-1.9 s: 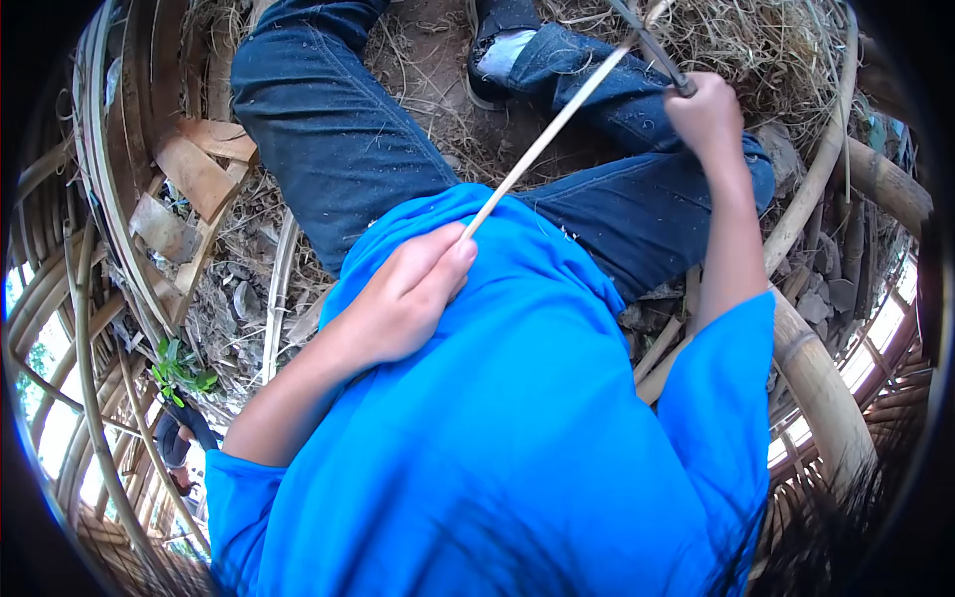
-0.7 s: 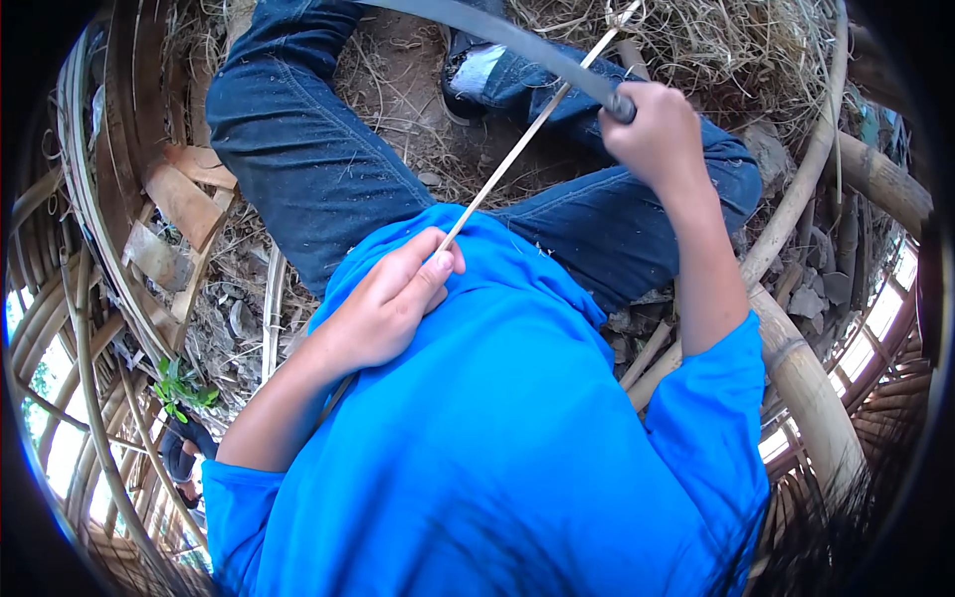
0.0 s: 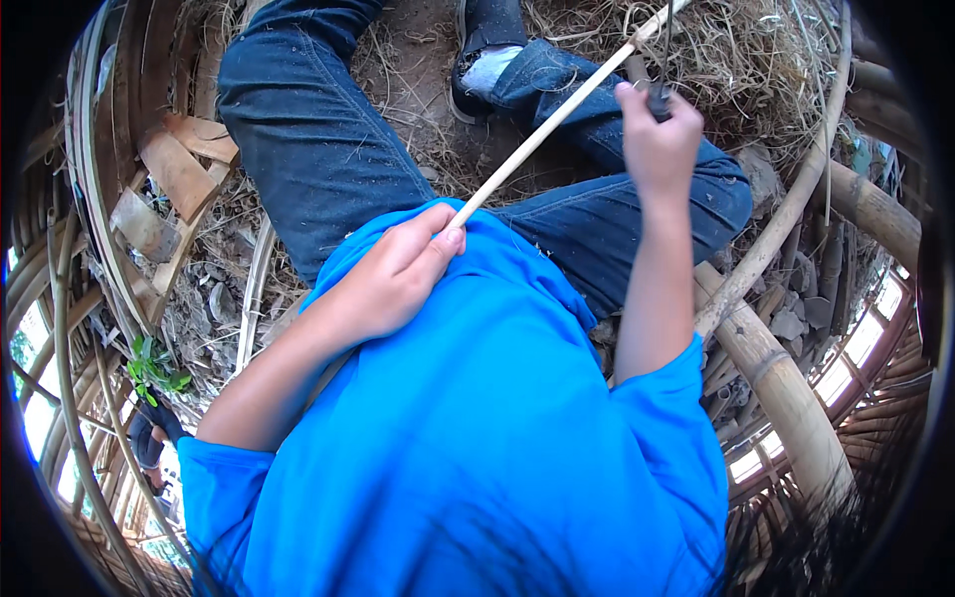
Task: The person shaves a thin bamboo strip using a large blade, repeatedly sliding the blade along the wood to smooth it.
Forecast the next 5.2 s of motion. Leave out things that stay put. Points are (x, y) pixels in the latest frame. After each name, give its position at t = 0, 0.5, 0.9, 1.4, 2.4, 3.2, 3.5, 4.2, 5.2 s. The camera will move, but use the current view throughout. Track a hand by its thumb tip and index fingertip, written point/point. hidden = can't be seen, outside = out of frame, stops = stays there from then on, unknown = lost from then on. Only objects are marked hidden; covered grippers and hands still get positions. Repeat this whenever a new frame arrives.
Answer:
thin bamboo strip: (533, 143) (509, 136) (540, 90) (586, 43) (633, 66) (640, 17) outside outside outside
large machete with dark handle: (668, 30) (584, 46) (604, 56) (679, 53) (656, 50) (775, 102) (708, 1) (859, 149) outside
left hand: (462, 227)/(455, 249) (451, 203)/(444, 227) (502, 106)/(504, 139) (460, 134)/(440, 152) (504, 162)/(477, 179) (480, 157)/(455, 173) (488, 120)/(453, 144) (401, 103)/(387, 130) (496, 166)/(449, 190)
right hand: (627, 82)/(633, 107) (530, 124)/(537, 151) (593, 137)/(600, 153) (685, 142)/(686, 155) (687, 133)/(707, 157) (733, 149)/(723, 180) (699, 152)/(670, 174) (823, 191)/(783, 201) (740, 111)/(742, 166)

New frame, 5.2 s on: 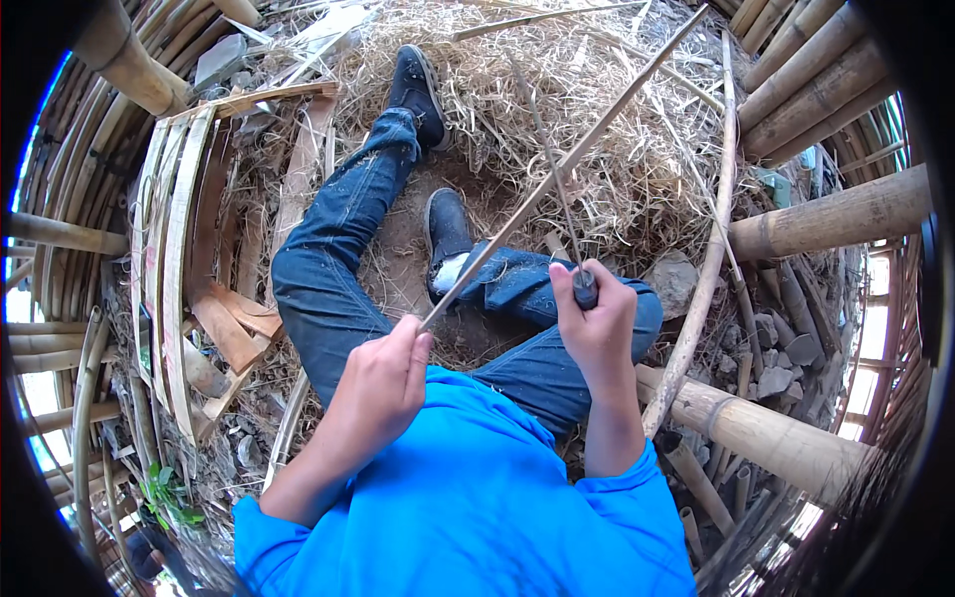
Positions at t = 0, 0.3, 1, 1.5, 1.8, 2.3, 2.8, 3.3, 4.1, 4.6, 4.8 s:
thin bamboo strip: (540, 191) (555, 212) (557, 206) (559, 248) (544, 228) (443, 165) (513, 171) (590, 191) (547, 202) (611, 211) (597, 208)
large machete with dark handle: (557, 179) (573, 185) (567, 176) (551, 216) (541, 188) (711, 219) (524, 201) (619, 188) (540, 169) (561, 217) (544, 214)
left hand: (429, 332)/(413, 345) (442, 338)/(426, 355) (465, 338)/(455, 374) (468, 342)/(451, 378) (452, 328)/(437, 366) (389, 298)/(375, 339) (421, 310)/(408, 351) (460, 339)/(436, 381) (445, 342)/(458, 366) (473, 370)/(473, 385) (468, 363)/(464, 384)
right hand: (556, 262)/(576, 291) (570, 252)/(589, 285) (540, 241)/(542, 266) (591, 243)/(602, 247) (575, 235)/(580, 236) (659, 199)/(651, 225) (516, 239)/(522, 259) (540, 223)/(538, 251) (547, 241)/(556, 253) (619, 241)/(627, 260) (602, 243)/(612, 258)

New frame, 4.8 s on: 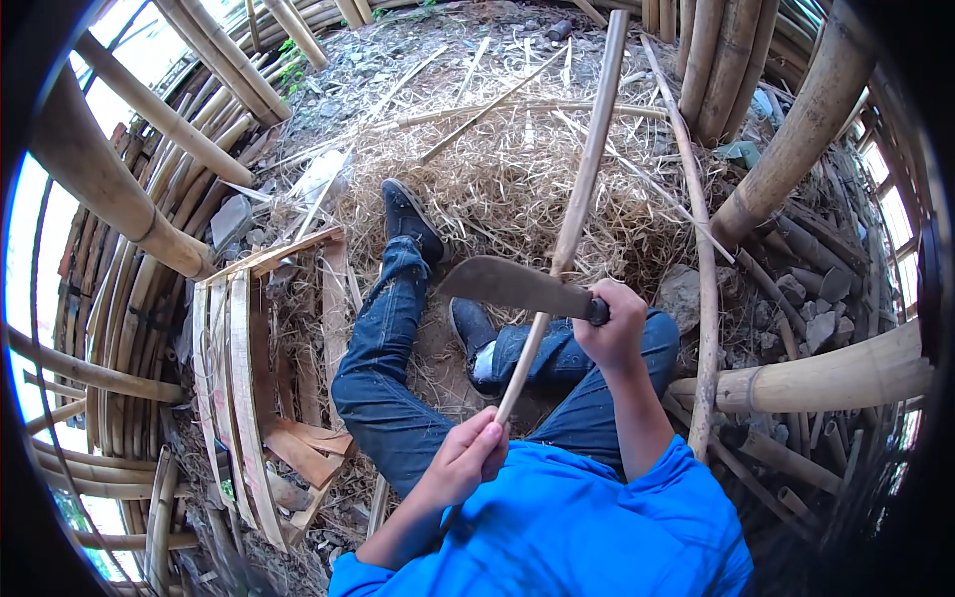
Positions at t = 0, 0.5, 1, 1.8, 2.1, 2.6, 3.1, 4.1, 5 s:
thin bamboo strip: (560, 269) (535, 274) (547, 299) (545, 313) (529, 287) (521, 285) (521, 304) (515, 293) (498, 288)
large machete with dark handle: (527, 288) (516, 298) (502, 311) (538, 297) (512, 297) (499, 298) (509, 279) (505, 264) (524, 319)
left hand: (500, 418)/(503, 436) (505, 420)/(494, 419) (499, 420)/(489, 421) (508, 412)/(495, 412) (499, 408)/(486, 410) (491, 415)/(479, 416) (492, 409)/(483, 415) (481, 397)/(474, 403) (476, 391)/(478, 408)
right hand: (580, 292)/(592, 300) (590, 296)/(593, 287) (584, 318)/(593, 319) (602, 273)/(609, 270) (585, 311)/(592, 306) (579, 295)/(588, 299) (568, 312)/(580, 310) (571, 294)/(580, 283) (523, 380)/(541, 391)

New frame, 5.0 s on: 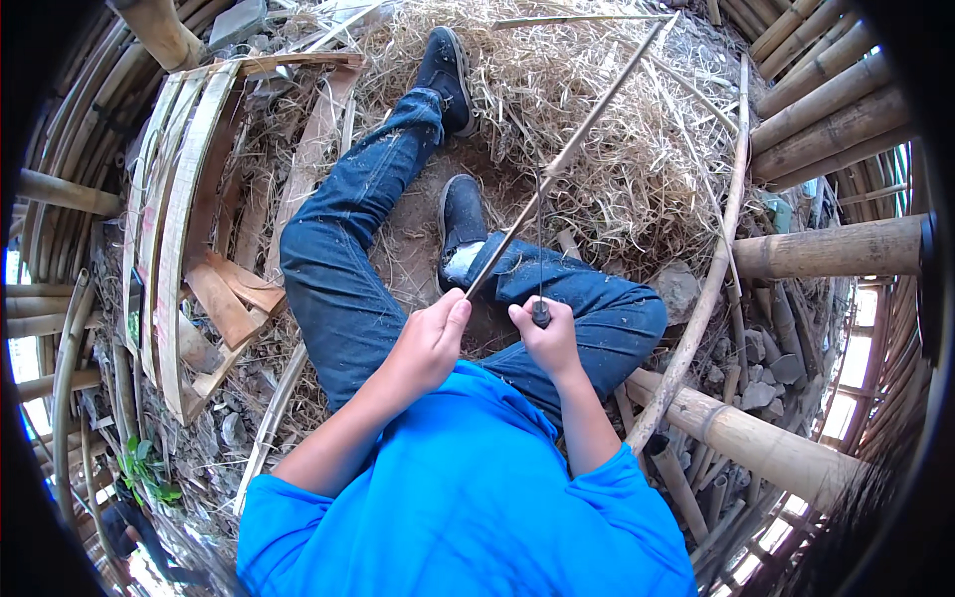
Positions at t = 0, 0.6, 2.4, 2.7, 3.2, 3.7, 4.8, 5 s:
thin bamboo strip: (540, 194) (566, 239) (573, 283) (565, 248) (542, 255) (554, 250) (559, 245) (552, 231)
large machete with dark handle: (540, 239) (717, 217) (673, 235) (500, 275) (668, 212) (501, 254) (618, 234) (542, 260)
left hand: (466, 299)/(457, 319) (435, 342)/(428, 368) (495, 350)/(480, 376) (494, 326)/(479, 351) (479, 332)/(467, 360) (495, 334)/(479, 346) (482, 328)/(462, 360) (479, 314)/(465, 347)
right hand: (511, 304)/(525, 323) (633, 225)/(621, 245) (665, 272)/(661, 282) (560, 314)/(567, 317) (656, 277)/(652, 287) (575, 288)/(580, 288) (588, 288)/(590, 312) (553, 310)/(557, 317)

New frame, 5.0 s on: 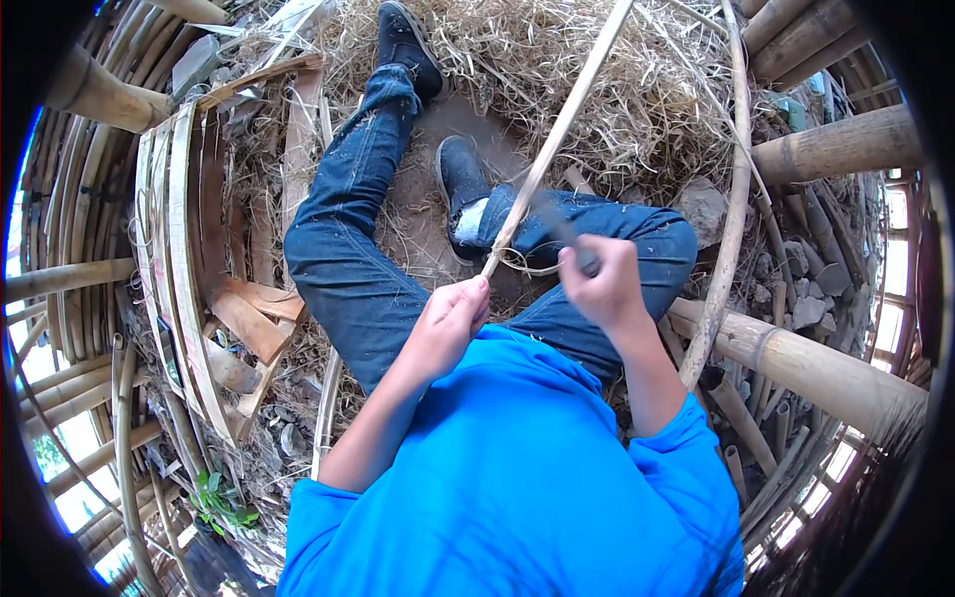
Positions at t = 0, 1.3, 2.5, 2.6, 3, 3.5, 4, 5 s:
thin bamboo strip: (539, 169) (554, 224) (525, 221) (519, 217) (543, 224) (539, 244) (532, 255) (537, 255)
large machete with dark handle: (540, 201) (636, 138) (515, 192) (527, 168) (512, 172) (523, 201) (495, 226) (569, 186)
left hand: (482, 273)/(476, 311) (508, 311)/(492, 315) (500, 298)/(487, 300) (495, 302)/(482, 305) (506, 292)/(499, 303) (514, 309)/(508, 326) (504, 299)/(493, 332) (511, 310)/(501, 322)
right hand: (564, 252)/(572, 259) (639, 202)/(642, 211) (571, 232)/(578, 236) (577, 213)/(583, 218) (579, 241)/(591, 247) (586, 245)/(596, 248) (573, 268)/(584, 271) (618, 225)/(627, 222)

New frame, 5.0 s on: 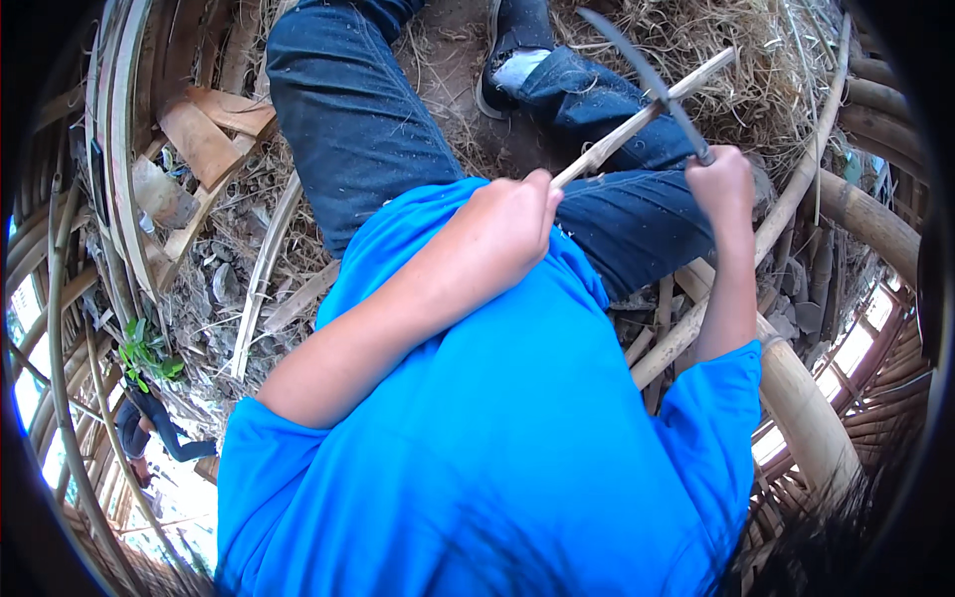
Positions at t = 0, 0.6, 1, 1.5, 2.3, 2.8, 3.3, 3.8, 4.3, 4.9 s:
thin bamboo strip: (621, 136) (635, 123) (604, 100) (642, 97) (627, 66) (632, 106) (606, 35) (610, 17) (632, 50) (582, 46)
large machete with dark handle: (654, 82) (652, 69) (574, 71) (685, 23) (553, 80) (633, 57) (754, 63) (561, 47) (538, 60) (519, 70)
left hand: (564, 187)/(540, 196) (565, 179)/(539, 198) (550, 162)/(526, 189) (559, 157)/(527, 189) (517, 152)/(486, 194) (511, 177)/(478, 216) (489, 129)/(448, 170) (517, 122)/(486, 154) (524, 147)/(502, 148) (502, 119)/(487, 152)
right hand: (691, 149)/(696, 151) (707, 134)/(711, 139) (680, 123)/(691, 119) (746, 99)/(747, 104) (660, 130)/(671, 131) (749, 116)/(757, 122) (752, 135)/(749, 149) (611, 136)/(618, 149) (613, 148)/(622, 153) (582, 144)/(587, 150)

